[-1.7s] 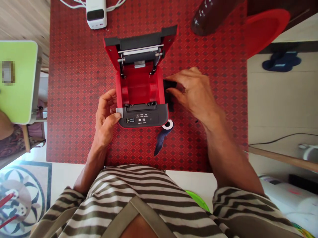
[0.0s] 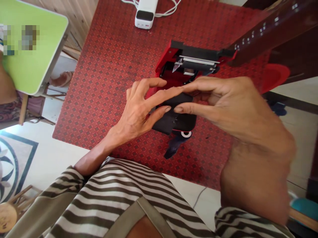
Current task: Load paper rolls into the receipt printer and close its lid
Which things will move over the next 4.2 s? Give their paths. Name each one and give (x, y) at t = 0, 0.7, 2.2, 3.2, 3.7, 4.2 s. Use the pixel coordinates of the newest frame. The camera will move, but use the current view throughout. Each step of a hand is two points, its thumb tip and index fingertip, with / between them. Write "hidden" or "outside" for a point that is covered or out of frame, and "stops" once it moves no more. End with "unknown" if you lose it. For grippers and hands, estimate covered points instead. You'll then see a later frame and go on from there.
black paper roll with white end: (174, 106) (174, 98) (168, 99) (172, 95) (168, 97) hidden
left hand: (166, 107)/(178, 90) (167, 105)/(175, 93) (150, 103)/(152, 94) (158, 106)/(163, 99) (162, 98)/(164, 93) (156, 98)/(162, 94)
right hand: (167, 106)/(170, 99) (176, 106)/(166, 90) (167, 94)/(162, 98) (176, 110)/(166, 117) (171, 106)/(172, 117) unknown

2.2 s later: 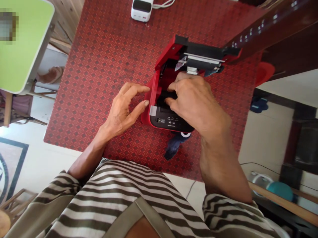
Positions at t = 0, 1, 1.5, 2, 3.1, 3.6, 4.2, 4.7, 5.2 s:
red and black receipt printer: (171, 89) (171, 89) (171, 89) (171, 89) (171, 89) (171, 89) (175, 92) (174, 96) (173, 97)
black paper roll with white end: (166, 98) (172, 95) (166, 97) hidden (174, 101) (174, 98) (177, 98) hidden hidden
left hand: (150, 103)/(151, 93) (158, 107)/(164, 99) (162, 99)/(164, 93) (156, 99)/(162, 94) (171, 96)/(164, 103) (175, 107)/(167, 110) (167, 109)/(164, 117) (165, 111)/(159, 122) (174, 113)/(171, 98)
right hand: (165, 93)/(161, 97) (177, 111)/(166, 118) (171, 105)/(171, 117) unknown

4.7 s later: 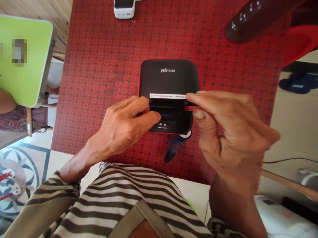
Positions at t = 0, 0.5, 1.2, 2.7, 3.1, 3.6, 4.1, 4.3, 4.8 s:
red and black receipt printer: (167, 95) (167, 95) (167, 97) (168, 89) (168, 87) (166, 87) (167, 87) (167, 86) (169, 84)
black paper roll with white end: hidden hidden hidden (160, 98) (158, 97) (162, 94) (163, 95) (163, 95) (167, 92)
left hand: (152, 114)/(149, 125) (159, 116)/(154, 100) (145, 99)/(142, 80) (143, 112)/(139, 90) stops
right hand: (197, 111)/(179, 96) (186, 117)/(172, 105) (187, 119)/(176, 105) (196, 108)/(183, 105) (160, 96)/(161, 101) (160, 94)/(161, 95) (161, 95)/(160, 98) (160, 97)/(157, 96) (169, 100)/(167, 94)

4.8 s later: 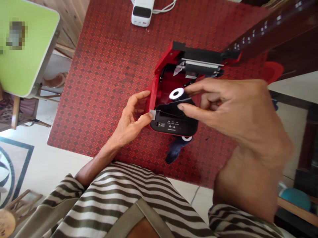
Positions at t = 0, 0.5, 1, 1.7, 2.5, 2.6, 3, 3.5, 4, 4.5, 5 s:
black paper roll with white end: (186, 139) (186, 139) (186, 139) (186, 139) (182, 135) (185, 135) (229, 127) (173, 100) (169, 100) (168, 99) (173, 101)
black paper roll with white end: (179, 98) (262, 113) (200, 110) (195, 108) (202, 113) stops
left hand: (154, 115)/(151, 95) (152, 114)/(148, 93) (151, 113)/(147, 92) (148, 111)/(146, 90) (150, 112)/(147, 90) (150, 112)/(147, 90) (151, 113)/(147, 92) (154, 113)/(150, 94) (152, 115)/(150, 94) (154, 114)/(150, 94) (155, 115)/(150, 94)
right hand: (180, 105)/(178, 99) (243, 112)/(253, 107) (192, 112)/(194, 111) (184, 113)/(183, 110) (177, 136)/(172, 130) (175, 136)/(174, 130) (207, 131)/(206, 122) (172, 104)/(170, 106) (166, 100)/(165, 101) (174, 99)/(163, 100) (176, 111)/(162, 117)

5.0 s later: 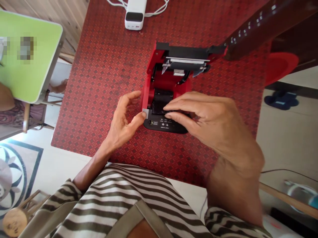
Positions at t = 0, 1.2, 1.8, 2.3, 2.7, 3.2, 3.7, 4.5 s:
red and black receipt printer: (167, 93) (171, 99) (172, 98) (172, 99) (169, 99) (168, 100) stops
black paper roll with white end: (163, 99) (168, 106) hidden hidden hidden hidden hidden hidden
left hand: (147, 114)/(143, 94) (155, 117)/(167, 121) (155, 121)/(181, 123) (155, 121)/(185, 116) (146, 105)/(137, 76) (147, 102)/(142, 87) (146, 112)/(145, 93) (145, 111)/(142, 93)
right hand: (168, 109)/(155, 116) (203, 76)/(182, 71) (197, 97)/(177, 93) (186, 112)/(171, 102) (187, 112)/(172, 102) (198, 116)/(186, 103) (191, 129)/(189, 117) (189, 129)/(192, 116)

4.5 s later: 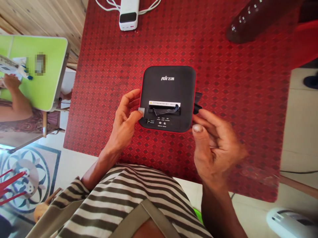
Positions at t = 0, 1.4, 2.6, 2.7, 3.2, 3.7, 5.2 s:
red and black receipt printer: (167, 99) (165, 89) (166, 90) (165, 91) (165, 91) (164, 91) (167, 84)
black paper roll with white end: hidden (162, 97) (195, 130) (188, 128) stops
black paper roll with white end: (198, 104) (198, 104) (198, 104) (198, 104) (198, 104) (195, 103) (161, 114)
left hand: (143, 110)/(141, 92) (142, 107)/(142, 97) (136, 103)/(139, 94) (136, 102)/(138, 95) (134, 96)/(140, 96) (136, 94)/(139, 95) (166, 114)/(184, 102)
right hand: (191, 125)/(194, 112) (162, 98)/(158, 98) (185, 133)/(187, 123) (181, 133)/(181, 123) (210, 117)/(208, 107) (181, 112)/(181, 106) (169, 104)/(166, 111)

